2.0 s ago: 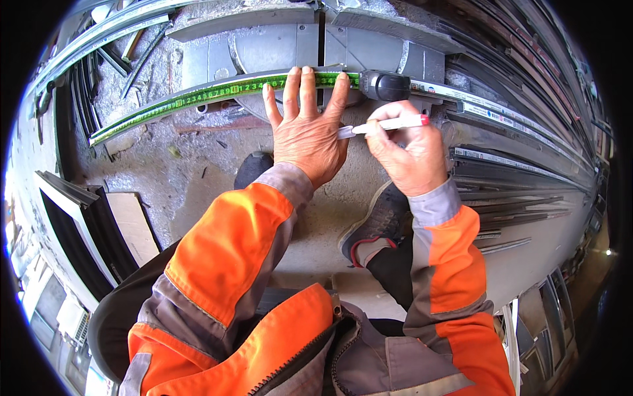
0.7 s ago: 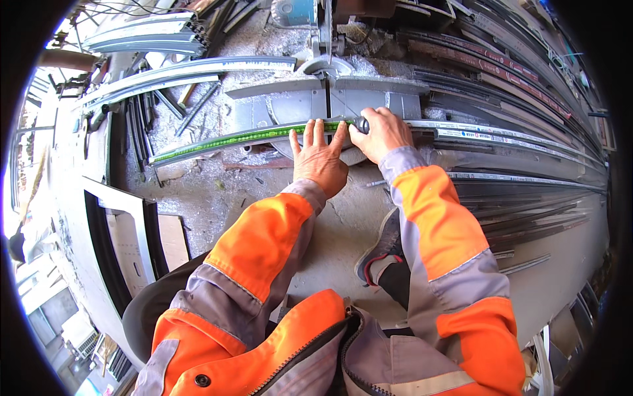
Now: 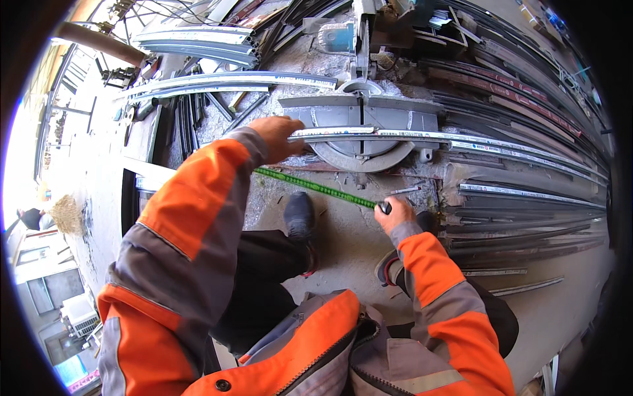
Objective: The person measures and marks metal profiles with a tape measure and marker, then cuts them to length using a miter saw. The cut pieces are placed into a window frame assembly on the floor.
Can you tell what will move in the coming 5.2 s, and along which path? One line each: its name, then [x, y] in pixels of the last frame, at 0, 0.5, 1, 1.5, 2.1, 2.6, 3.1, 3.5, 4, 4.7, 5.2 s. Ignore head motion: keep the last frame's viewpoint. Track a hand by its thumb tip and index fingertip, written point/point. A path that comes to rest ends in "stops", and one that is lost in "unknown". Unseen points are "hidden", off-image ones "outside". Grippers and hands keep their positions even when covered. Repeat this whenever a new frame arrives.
green tape measure with black case: [384, 207] [383, 215] [383, 232] stops
short metal profile with white printed film: [277, 136] [281, 141] [281, 144] [282, 147] [290, 148] [288, 146] [284, 146] [274, 147] [274, 139] [279, 138] [279, 139]
long metal profile with white printed film: [440, 137] [427, 138] [431, 141] [436, 136] [453, 135] [442, 139] [455, 136] [426, 141] [436, 137] [452, 137] [450, 137]
left hand: [303, 143]/[301, 128] [272, 155]/[267, 127] [274, 152]/[271, 142] [274, 153]/[270, 145] [274, 154]/[269, 145] [275, 154]/[270, 146] [280, 150]/[273, 147] [282, 152]/[280, 143] [215, 152]/[197, 163] [232, 144]/[219, 144] [231, 145]/[219, 145]
right hand: [375, 208]/[386, 203] [382, 215]/[389, 207] [345, 150]/[343, 127] [369, 112]/[362, 96] [373, 106]/[372, 91] [455, 66]/[464, 53] [394, 122]/[394, 108] [338, 148]/[332, 130] [340, 139]/[335, 123] [381, 141]/[374, 125] [378, 142]/[372, 126]

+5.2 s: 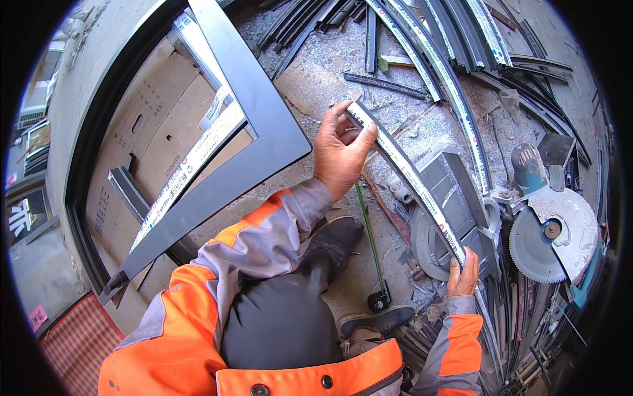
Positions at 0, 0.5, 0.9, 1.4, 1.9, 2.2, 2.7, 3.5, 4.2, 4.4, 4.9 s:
short metal profile with white printed film: [413, 179] [413, 179] [413, 178] [414, 178] [416, 179] [422, 177] [435, 173] [435, 173] [428, 175] stops
long metal profile with white printed film: [483, 307] [482, 307] [482, 306] [483, 306] [483, 307] [486, 312] [490, 313] [488, 316] [493, 319] stops
left hand: [374, 129]/[355, 102] [371, 127]/[352, 101] [372, 125]/[348, 98] [373, 126]/[355, 97] [373, 124]/[350, 96] [379, 123]/[352, 94] [394, 125]/[369, 89] [392, 125]/[372, 87] [386, 123]/[368, 88] stops
right hand: [454, 260]/[464, 247] [453, 258]/[463, 247] [454, 259]/[464, 247] [454, 259]/[465, 247] [456, 259]/[466, 248] [462, 262]/[470, 251] [470, 271]/[481, 259] [471, 272]/[480, 258] [474, 267]/[476, 256] stops

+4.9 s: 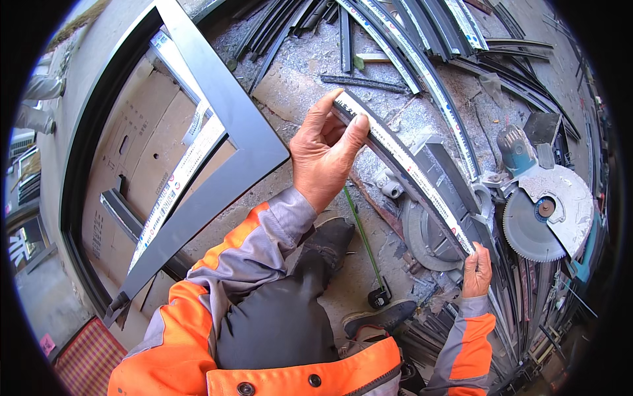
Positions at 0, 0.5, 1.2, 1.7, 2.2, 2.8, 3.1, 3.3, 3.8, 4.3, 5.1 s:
short metal profile with white printed film: [415, 170] [416, 171] [423, 170] [441, 175] [446, 175] [441, 179] [436, 180] [430, 185] [413, 183] [429, 196] [425, 164]
long metal profile with white printed film: [496, 304] [496, 305] [496, 305] [501, 317] [501, 320] [498, 322] [494, 319] [499, 313] [497, 288] [494, 282] [485, 254]
left hand: [364, 124]/[345, 90] [366, 125]/[348, 91] [370, 128]/[353, 91] [391, 139]/[366, 89] [396, 141]/[376, 88] [397, 144]/[376, 92] [388, 141]/[371, 96] [381, 134]/[363, 94] [344, 121]/[334, 94] [395, 175]/[412, 146] [393, 137]/[399, 125]
right hand: [472, 253]/[471, 245] [472, 253]/[471, 246] [477, 256]/[476, 248] [490, 266]/[489, 258] [490, 271]/[491, 261] [485, 276]/[489, 261] [478, 274]/[486, 259] [471, 271]/[481, 255] [448, 247]/[463, 236] [431, 216]/[449, 209] [433, 203]/[443, 201]

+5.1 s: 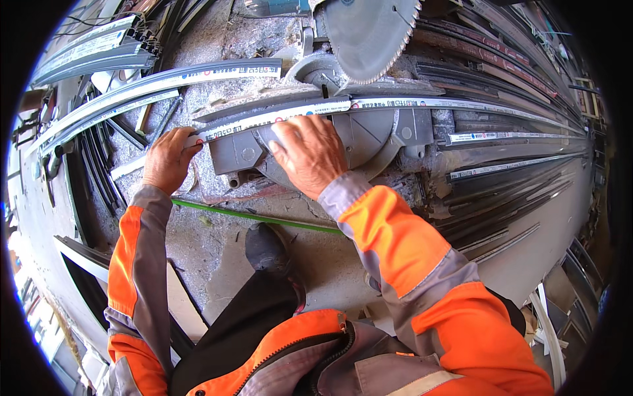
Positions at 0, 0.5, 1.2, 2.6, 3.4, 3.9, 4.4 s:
short metal profile with white printed film: [233, 128] [232, 122] [283, 110] [228, 124] [224, 123] [218, 125] [219, 123]
long metal profile with white printed film: [410, 103] [412, 103] [422, 100] [402, 102] [404, 102] [395, 101] [393, 101]
left hand: [197, 146]/[191, 132] [191, 142]/[187, 129] [185, 146]/[181, 132] [194, 140]/[188, 127] [193, 140]/[188, 128] [195, 141]/[190, 128] [210, 136]/[199, 120]
right hand: [275, 144]/[279, 131] [301, 122]/[308, 135] [457, 105]/[455, 112] [445, 113]/[445, 96] [311, 121]/[311, 137] [299, 98]/[289, 118] [300, 97]/[290, 117]

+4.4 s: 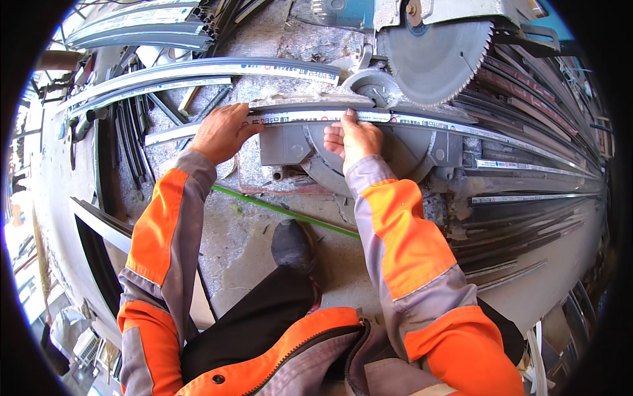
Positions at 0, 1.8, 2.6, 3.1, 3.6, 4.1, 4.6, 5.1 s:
long metal profile with white printed film: [430, 123] [448, 127] [515, 143] [515, 145] [518, 146] [517, 146] hidden hidden
miter saw head with teal handle: [440, 30] hidden [439, 118] [439, 119] [442, 117] stops
left hand: [257, 128]/[248, 112] [264, 124]/[246, 122] stops

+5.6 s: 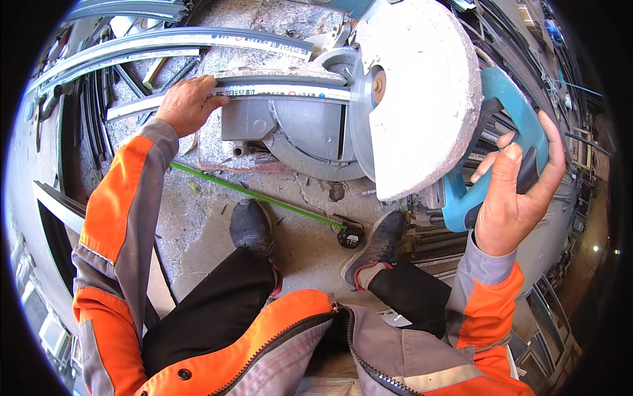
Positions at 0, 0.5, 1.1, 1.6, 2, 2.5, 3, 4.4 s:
long metal profile with white printed film: hidden hidden hidden hidden [490, 136] [487, 135] [485, 134] [525, 159]
miter saw head with teal handle: [417, 97] [416, 98] [415, 99] [414, 99] [414, 100] [414, 104] [410, 105] [404, 109]
right hand: [512, 143]/[539, 114] [509, 145]/[538, 118] [507, 147]/[536, 120] [506, 150]/[535, 121] [502, 151]/[535, 122] [501, 155]/[533, 129] [492, 160]/[528, 135] [475, 173]/[514, 153]

